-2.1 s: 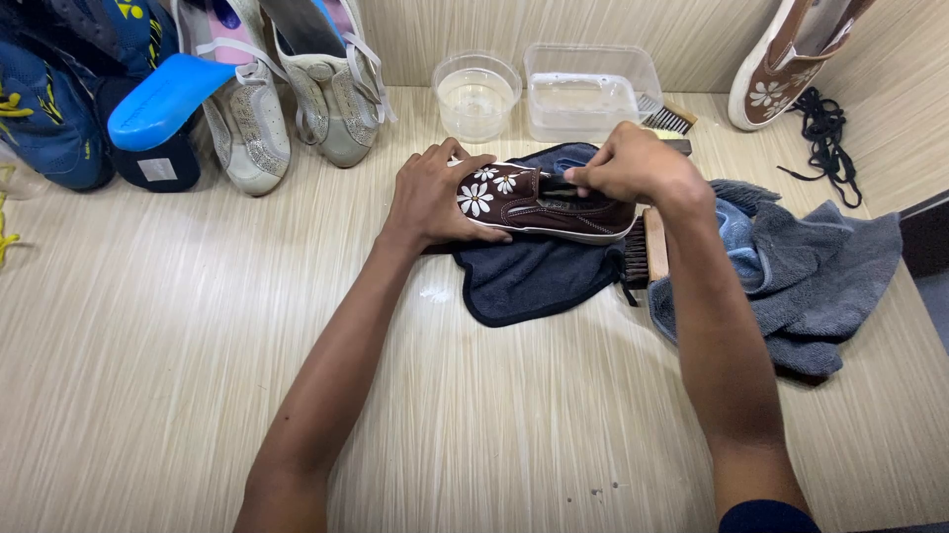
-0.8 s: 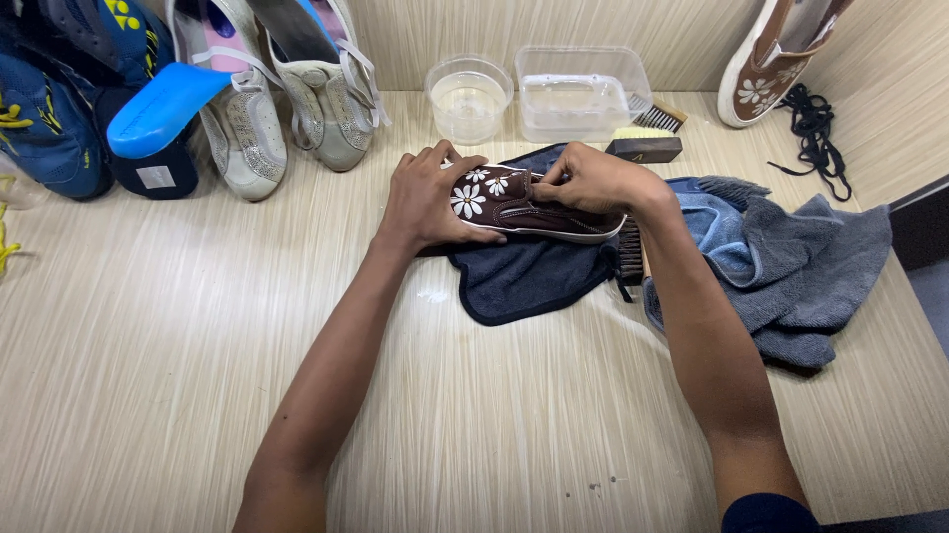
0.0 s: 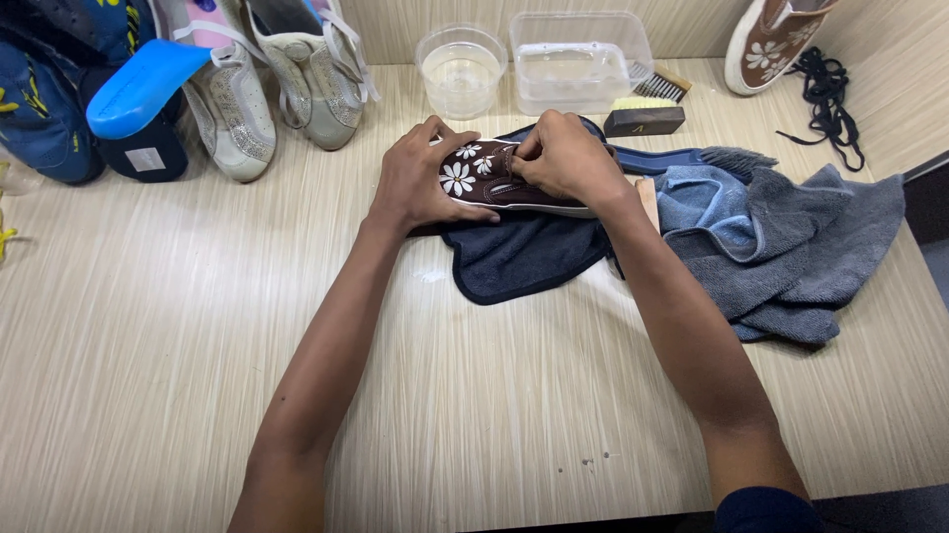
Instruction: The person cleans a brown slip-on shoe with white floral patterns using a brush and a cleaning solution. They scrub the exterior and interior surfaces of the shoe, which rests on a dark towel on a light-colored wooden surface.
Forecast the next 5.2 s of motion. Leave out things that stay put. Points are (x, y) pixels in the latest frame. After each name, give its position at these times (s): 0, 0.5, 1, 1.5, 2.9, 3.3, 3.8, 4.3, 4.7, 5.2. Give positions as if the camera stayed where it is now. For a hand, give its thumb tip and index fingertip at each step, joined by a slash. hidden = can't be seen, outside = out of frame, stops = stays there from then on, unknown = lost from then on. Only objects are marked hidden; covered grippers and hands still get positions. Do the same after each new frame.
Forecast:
right hand: (511, 165)/(504, 168) (527, 158)/(524, 155) (518, 159)/(505, 166) (531, 170)/(522, 189) (505, 185)/(497, 194) (504, 177)/(492, 183) (523, 181)/(506, 187) (519, 181)/(501, 190) (530, 186)/(510, 197) (556, 176)/(528, 197)

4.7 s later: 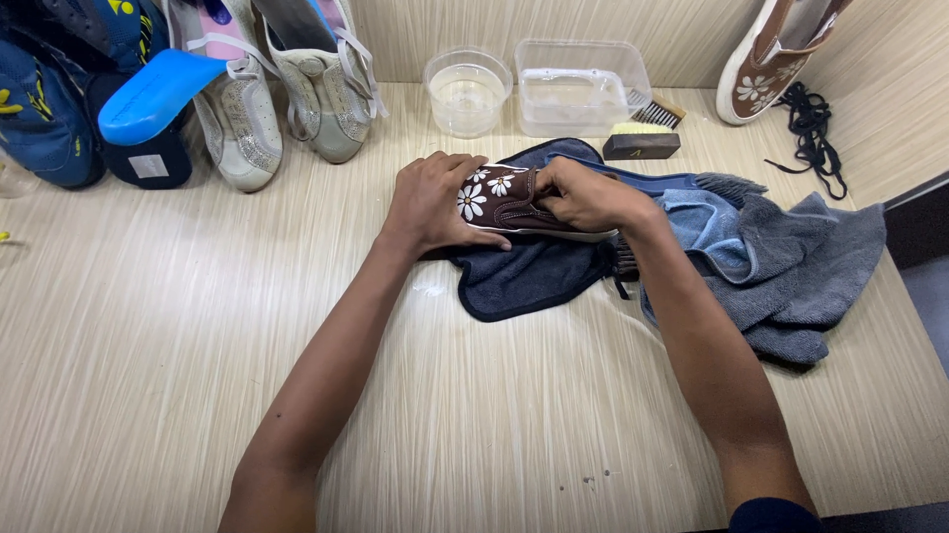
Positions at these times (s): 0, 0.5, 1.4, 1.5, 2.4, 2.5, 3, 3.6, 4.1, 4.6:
thin black long-handled brush: hidden (546, 187) (544, 188) (546, 187) hidden hidden hidden (543, 183) (654, 60) (637, 81)
left hand: (508, 249)/(487, 162) (510, 243)/(486, 162) (506, 237)/(487, 160) (506, 238)/(490, 160) (519, 235)/(493, 157) (518, 236)/(493, 157) (521, 237)/(497, 157) (524, 242)/(499, 159) (530, 245)/(496, 156) (514, 253)/(505, 157)
right hand: (538, 205)/(517, 215) (564, 197)/(536, 215) (558, 202)/(534, 218) (558, 194)/(528, 206) (524, 190)/(509, 193) (538, 197)/(519, 200) (527, 185)/(512, 190) (550, 195)/(533, 190) (670, 73)/(663, 56) (652, 85)/(645, 79)

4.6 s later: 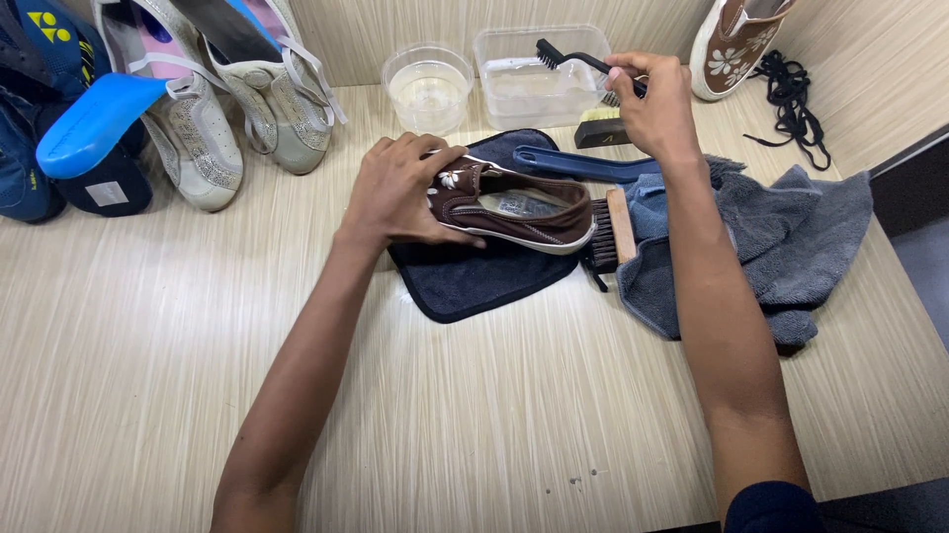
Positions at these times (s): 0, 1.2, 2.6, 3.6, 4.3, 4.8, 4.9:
brown slip-on shoe with white flowers: (492, 203) (472, 193) (472, 194) (474, 192) (478, 195) stops
thin black long-handled brush: (596, 64) (595, 112) (486, 172) hidden hidden (504, 164) (504, 162)
left hand: (481, 252)/(465, 154) (478, 243)/(443, 151) (482, 235)/(452, 148) (485, 229)/(456, 152) (490, 233)/(462, 156) stops
right hand: (612, 67)/(604, 61) (600, 115)/(603, 109) (480, 176)/(471, 169) (477, 172)/(479, 177) (481, 186)/(472, 180) (499, 169)/(495, 161) (506, 164)/(508, 155)

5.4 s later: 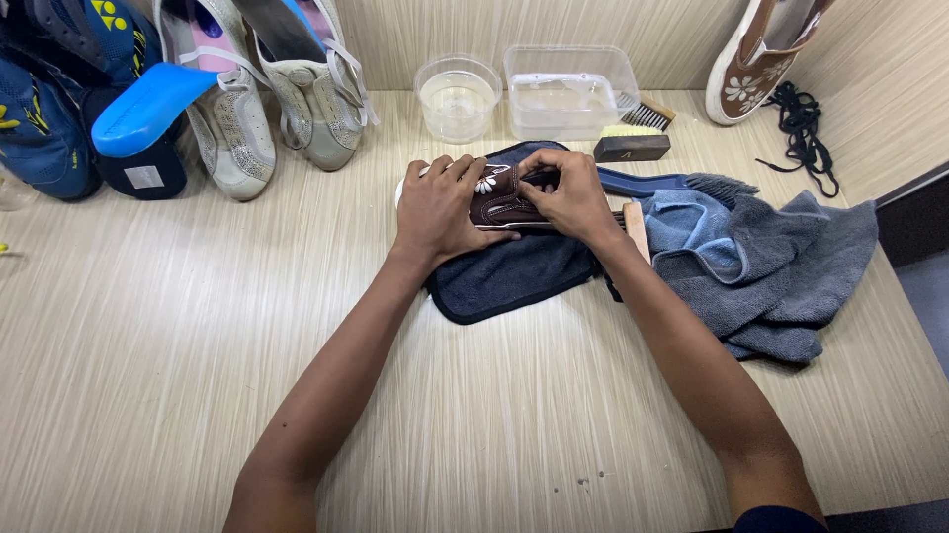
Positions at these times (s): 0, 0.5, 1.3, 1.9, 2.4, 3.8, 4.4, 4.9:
left hand: (517, 239)/(487, 163) (517, 238)/(486, 163) (512, 235)/(485, 163) (507, 236)/(484, 164) (489, 258)/(486, 132) (472, 252)/(464, 142) stops
right hand: (513, 182)/(515, 174) (523, 172)/(552, 164) (513, 180)/(541, 173) (511, 179)/(535, 172) (533, 173)/(534, 153) (523, 184)/(506, 179) (509, 177)/(506, 172) (498, 192)/(482, 186)

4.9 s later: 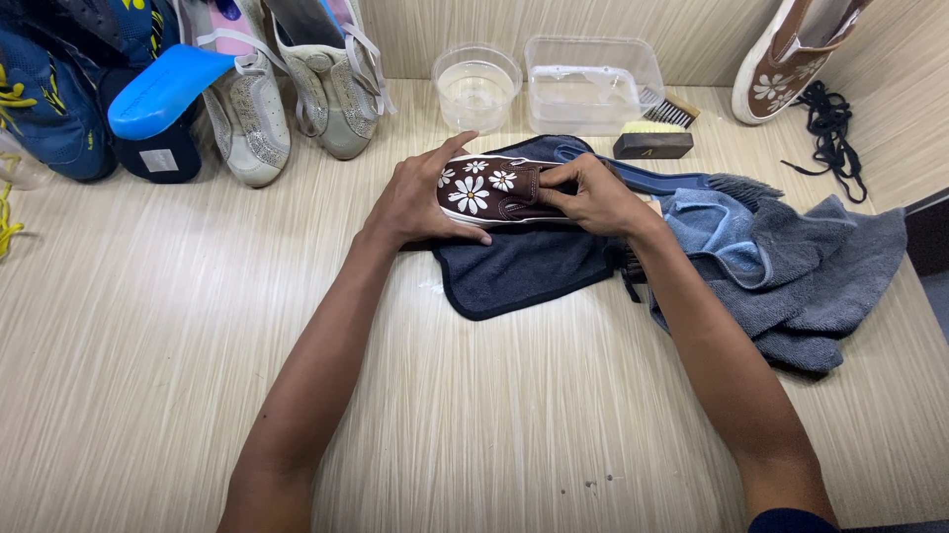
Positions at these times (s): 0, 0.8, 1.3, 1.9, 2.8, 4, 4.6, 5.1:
thin black long-handled brush: (544, 185) (652, 69) (648, 80) (641, 137) (602, 161) (606, 178) stops
left hand: (489, 245)/(481, 132) (493, 241)/(484, 144) (523, 245)/(529, 130) (548, 204)/(528, 177) (560, 236)/(530, 166) (559, 238)/(525, 175) (554, 247)/(544, 193) (562, 230)/(538, 176)
right hand: (516, 187)/(500, 180) (678, 82)/(676, 63) (678, 89)/(665, 72) (647, 132)/(659, 130) (610, 157)/(623, 156) (593, 173)/(640, 177) (586, 184)/(633, 196) (596, 174)/(635, 180)

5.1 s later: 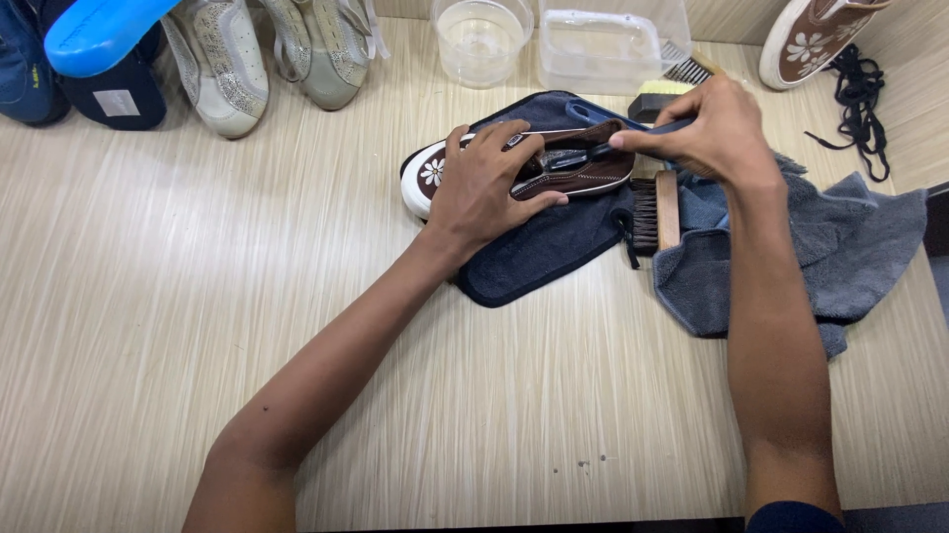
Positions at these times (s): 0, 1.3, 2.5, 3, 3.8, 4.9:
thin black long-handled brush: (617, 145) (610, 130) (595, 137) (601, 128) (614, 128) (631, 149)
left hand: (569, 201)/(547, 139) (561, 211)/(544, 173) (563, 214)/(537, 184) (559, 212)/(536, 186) (560, 215)/(537, 180) (560, 204)/(544, 185)
right hand: (610, 139)/(651, 147) (597, 123)/(640, 137) (579, 126)/(624, 142) (591, 118)/(636, 135) (600, 119)/(644, 133) (622, 139)/(668, 156)

